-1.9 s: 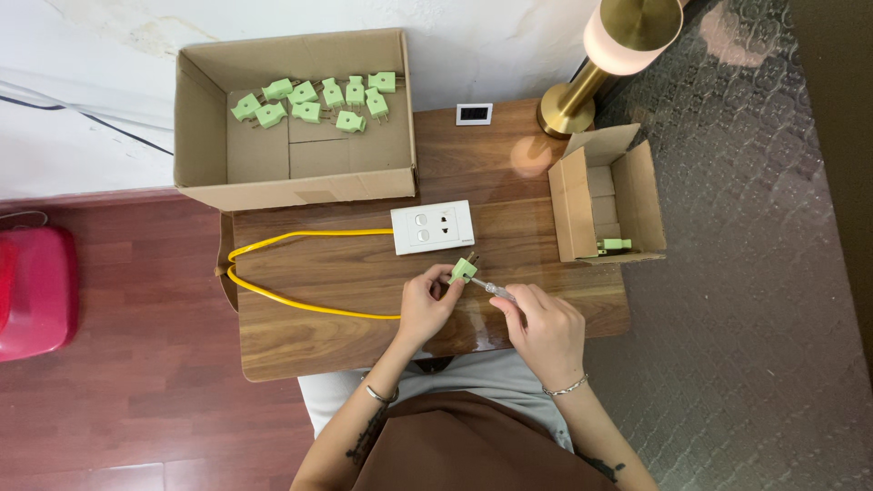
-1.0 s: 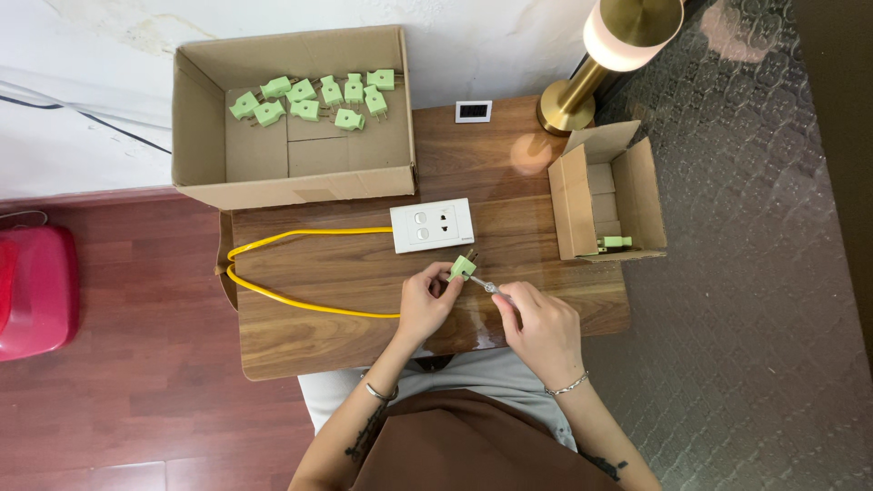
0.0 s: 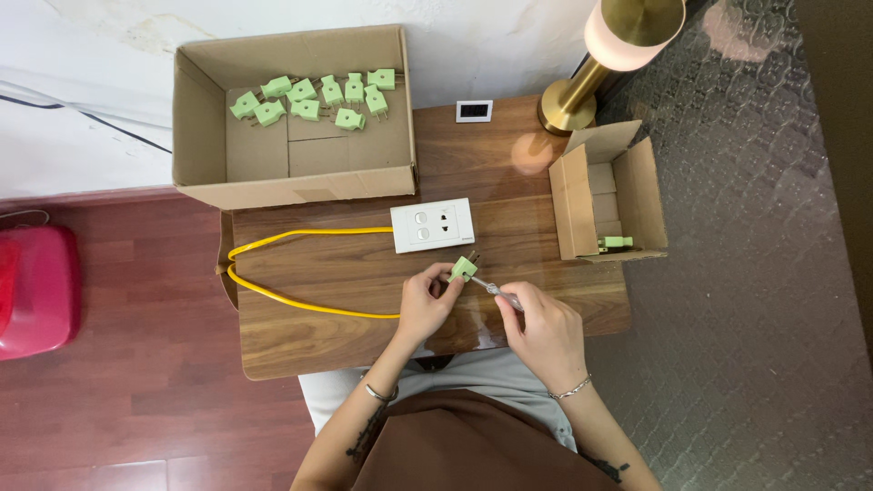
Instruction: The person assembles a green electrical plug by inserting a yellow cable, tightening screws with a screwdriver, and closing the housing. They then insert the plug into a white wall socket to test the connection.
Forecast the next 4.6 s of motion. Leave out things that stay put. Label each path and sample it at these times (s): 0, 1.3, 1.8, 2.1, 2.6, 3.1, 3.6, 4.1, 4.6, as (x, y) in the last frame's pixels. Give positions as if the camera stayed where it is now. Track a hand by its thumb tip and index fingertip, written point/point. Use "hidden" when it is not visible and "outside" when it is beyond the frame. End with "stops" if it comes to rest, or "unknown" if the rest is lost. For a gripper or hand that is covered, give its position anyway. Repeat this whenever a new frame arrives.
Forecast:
clear-handled screwdriver: (496, 292) (497, 290) (495, 293) (496, 291) (497, 290) (530, 262) (520, 248) stops
right hand: (498, 302)/(504, 295) (494, 300)/(504, 287) (488, 298)/(497, 297) (489, 296)/(499, 293) (494, 295)/(505, 293) (530, 272)/(539, 266) (517, 263)/(530, 263) (493, 277)/(490, 265) (459, 274)/(446, 264)

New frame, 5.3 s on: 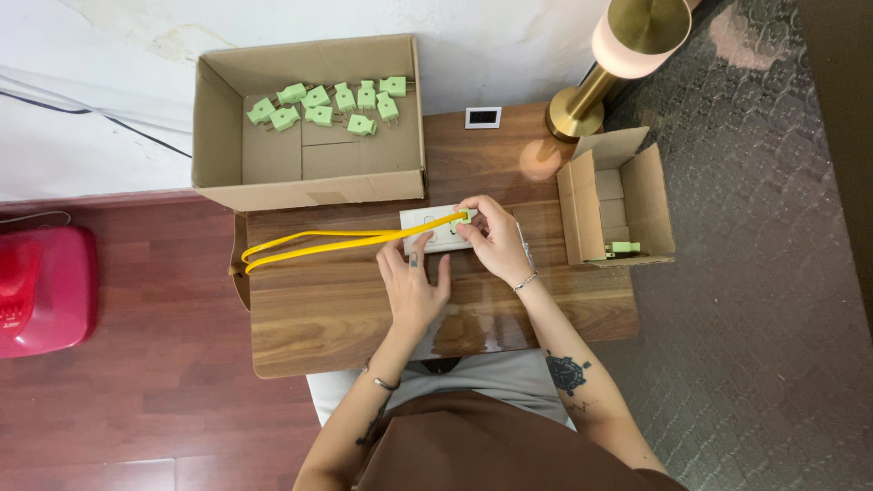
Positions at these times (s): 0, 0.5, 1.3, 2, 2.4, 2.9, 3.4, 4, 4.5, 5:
left hand: (442, 256)/(429, 235) (448, 241)/(427, 217) stops
right hand: (459, 223)/(458, 210) (449, 227)/(453, 216) (487, 223)/(478, 208) stops

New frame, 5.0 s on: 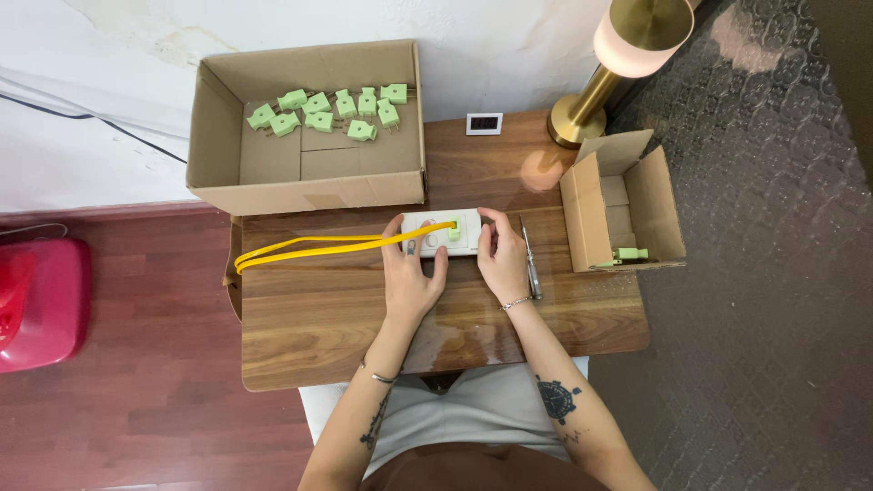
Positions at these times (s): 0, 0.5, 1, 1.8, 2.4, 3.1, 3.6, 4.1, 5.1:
left hand: (442, 248)/(428, 223) (418, 237)/(398, 212) (427, 237)/(398, 215) (423, 237)/(398, 213) (423, 237)/(414, 222) (449, 249)/(429, 219) stops

